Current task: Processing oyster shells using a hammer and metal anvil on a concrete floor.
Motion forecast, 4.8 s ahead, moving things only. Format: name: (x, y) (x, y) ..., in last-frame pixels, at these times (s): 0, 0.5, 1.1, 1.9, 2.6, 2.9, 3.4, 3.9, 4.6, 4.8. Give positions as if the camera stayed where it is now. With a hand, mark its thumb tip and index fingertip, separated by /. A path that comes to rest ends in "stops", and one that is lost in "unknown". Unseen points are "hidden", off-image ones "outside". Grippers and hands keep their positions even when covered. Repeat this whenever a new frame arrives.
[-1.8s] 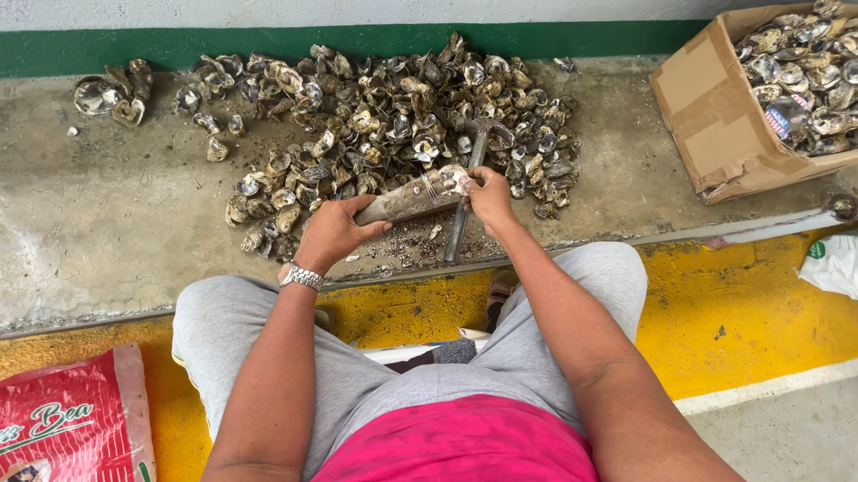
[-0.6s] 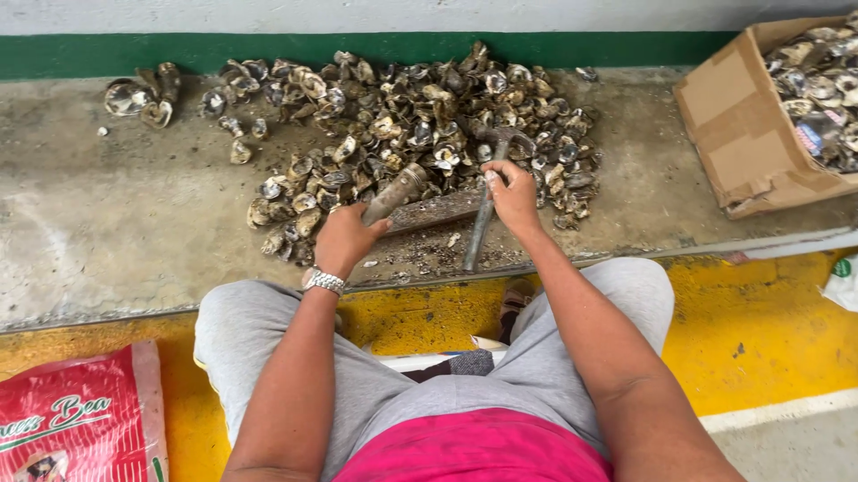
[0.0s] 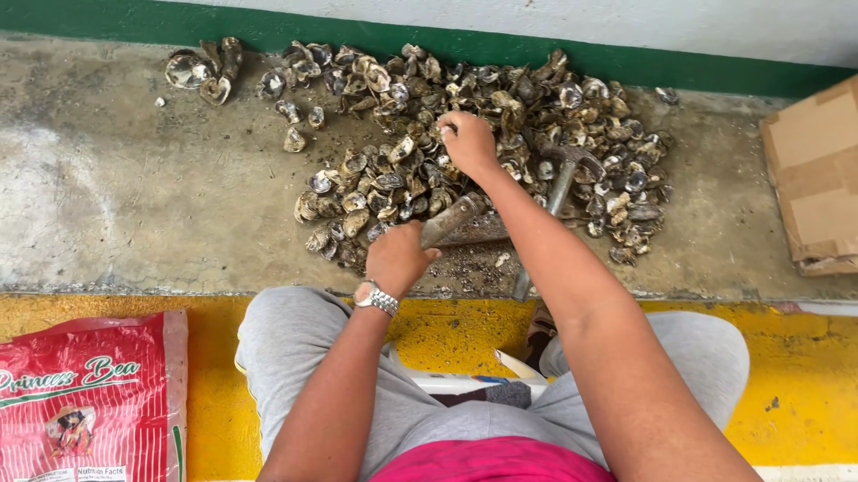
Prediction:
metal claw hammer: (555, 208) (555, 208) (555, 208) (555, 208) (555, 208) (542, 203) (559, 193) (500, 242) (512, 235) (545, 210)
oyster shell: hidden (379, 71) (378, 76) (388, 120) (485, 233) stops
left hand: (442, 257)/(419, 242) (440, 246)/(420, 225) (437, 249)/(416, 228) (439, 249)/(418, 229) (438, 260)/(413, 243) (436, 261)/(415, 253) (438, 260)/(417, 240) stops
right hand: (446, 131)/(441, 124) (399, 103)/(387, 91) (390, 102)/(386, 80) (400, 132)/(390, 115) (497, 238)/(480, 224) (525, 229)/(541, 219) (562, 250)/(569, 222) (541, 322)/(530, 272) (537, 309)/(537, 256) (538, 250)/(551, 214)

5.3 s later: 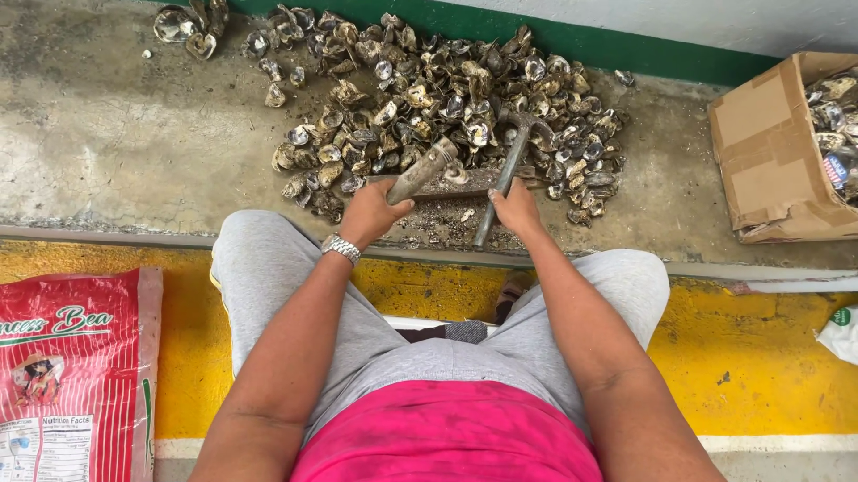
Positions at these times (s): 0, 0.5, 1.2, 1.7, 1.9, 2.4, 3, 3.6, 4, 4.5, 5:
cylindrical punch tool: (418, 174) (416, 174) (414, 154) (417, 154) (424, 157) (421, 175) (411, 170) (411, 168) (420, 168) (419, 164) (419, 177)
oyster shell: (454, 174) (463, 166) (607, 101) hidden hidden hidden hidden hidden hidden hidden hidden
oyster shell: hidden hidden hidden hidden hidden hidden hidden hidden (371, 78) (475, 168) (459, 186)
left hand: (413, 206)/(402, 192) (409, 206)/(393, 187) (408, 186)/(392, 176) (411, 187)/(393, 175) (414, 189)/(397, 175) (421, 198)/(406, 188) (416, 186)/(402, 178) (418, 188)/(402, 180) (416, 191)/(405, 183) (412, 194)/(395, 191) (413, 210)/(394, 205)
right hand: (491, 195)/(497, 191) (476, 183)/(478, 158) (620, 111)/(624, 91) (589, 129)/(587, 117) (551, 135)/(546, 124) (392, 95)/(386, 88) (372, 54)/(360, 32) (378, 78)/(356, 64) (384, 82)/(373, 68) (486, 162)/(470, 143) (498, 188)/(511, 168)

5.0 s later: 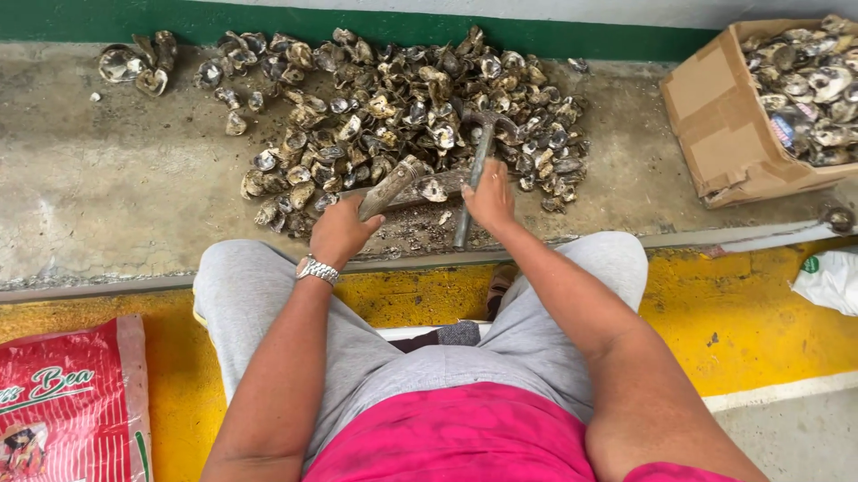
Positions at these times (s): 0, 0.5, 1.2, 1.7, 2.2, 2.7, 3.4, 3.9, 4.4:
metal claw hammer: (476, 171) (491, 159) (450, 209) (454, 201) (449, 208) (451, 204) (498, 163) (490, 166) (490, 166)
cylindrical punch tool: (387, 189) (392, 194) (394, 197) (398, 197) (398, 203) (398, 199) (399, 193) (405, 186) (418, 193)
oyster shell: (432, 190) (432, 190) (432, 190) (432, 190) (432, 190) (432, 190) (432, 190) (442, 183) (452, 179)
left hand: (385, 221)/(366, 219) (388, 225)/(366, 207) (392, 226)/(374, 223) (397, 227)/(376, 224) (398, 228)/(381, 223) (398, 225)/(381, 217) (394, 225)/(380, 221) (397, 221)/(378, 201) (403, 225)/(386, 214)
right hand: (468, 190)/(478, 169) (489, 188)/(490, 187) (475, 262)/(480, 220) (476, 266)/(486, 224) (477, 263)/(480, 221) (476, 263)/(482, 222) (487, 173)/(482, 172) (461, 179)/(469, 157) (453, 187)/(459, 187)

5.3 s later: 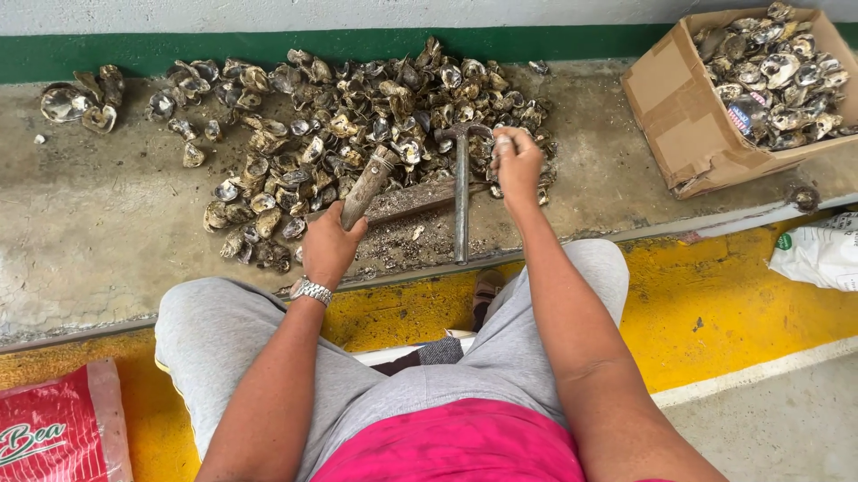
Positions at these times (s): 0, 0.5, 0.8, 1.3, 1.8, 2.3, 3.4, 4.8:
metal claw hammer: (461, 185) (461, 185) (461, 185) (461, 185) (461, 185) (461, 185) (455, 176) (427, 208)
cylindrical punch tool: (366, 187) (368, 200) (366, 211) (364, 208) (362, 205) (350, 185) (371, 206) (372, 207)
oyster shell: hidden hidden hidden hidden (272, 129) (381, 203) stops
left hand: (364, 221)/(344, 209) (370, 228)/(351, 216) (372, 227)/(360, 220) (358, 224)/(353, 229) (363, 230)/(347, 230) (355, 219)/(339, 225) (370, 237)/(346, 218) (370, 237)/(350, 235)
right hand: (503, 137)/(495, 129) (382, 157)/(375, 148) (303, 147)/(300, 146) (272, 118)/(259, 98) (299, 126)/(298, 115) (406, 205)/(403, 195) (462, 225)/(469, 204) (450, 262)/(456, 219)

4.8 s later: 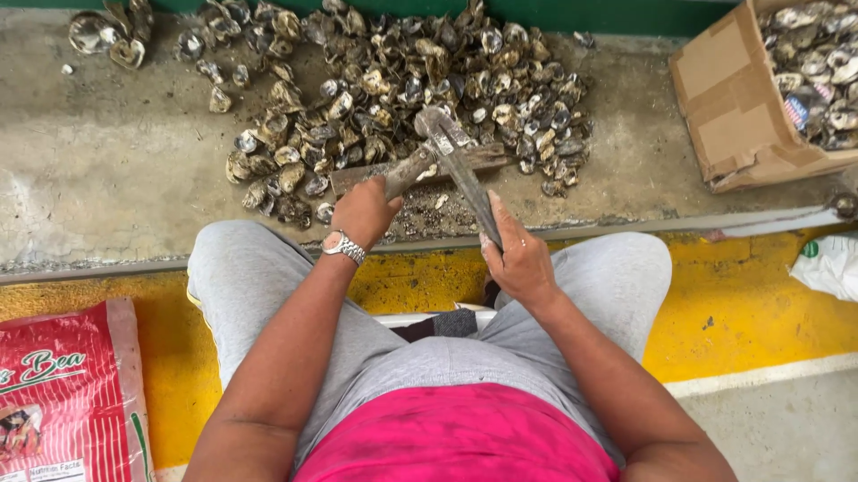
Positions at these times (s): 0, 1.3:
cylindrical punch tool: (406, 173) (378, 164)
left hand: (402, 203)/(382, 199) (374, 201)/(355, 181)
right hand: (484, 236)/(497, 192) (459, 224)/(466, 184)

